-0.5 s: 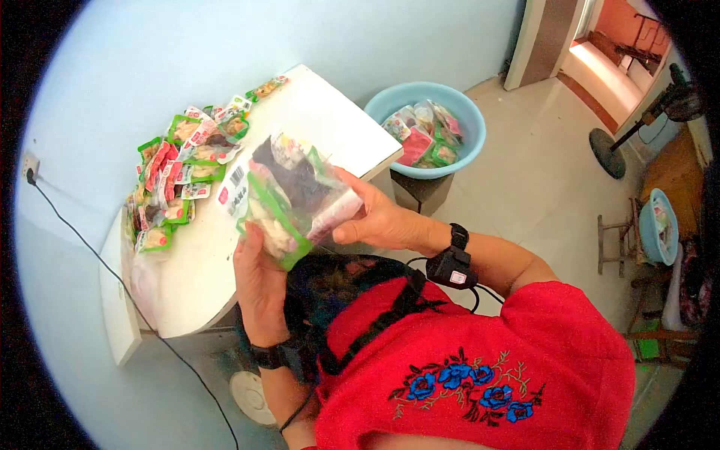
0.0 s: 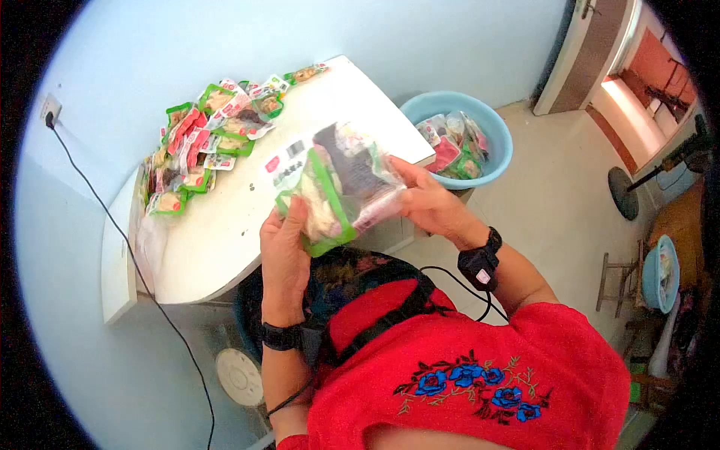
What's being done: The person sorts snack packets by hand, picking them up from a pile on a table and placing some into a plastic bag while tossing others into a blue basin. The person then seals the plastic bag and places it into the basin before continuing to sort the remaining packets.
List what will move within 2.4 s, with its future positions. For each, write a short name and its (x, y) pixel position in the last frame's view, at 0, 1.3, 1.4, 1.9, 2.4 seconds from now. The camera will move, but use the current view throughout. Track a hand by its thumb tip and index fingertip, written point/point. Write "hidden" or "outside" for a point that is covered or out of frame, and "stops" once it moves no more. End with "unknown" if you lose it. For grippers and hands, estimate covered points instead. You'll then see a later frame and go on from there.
clear plastic bag of snack packets: (333, 187) (433, 164) (457, 151) (500, 151) (489, 156)
left hand: (296, 197)/(306, 184) (347, 216)/(370, 216) (335, 224)/(357, 224) (266, 259)/(287, 259) (271, 266)/(291, 266)
right hand: (399, 197)/(363, 161) (466, 152)/(454, 147) (491, 137)/(480, 134) (507, 132)/(503, 135) (499, 144)/(507, 132)

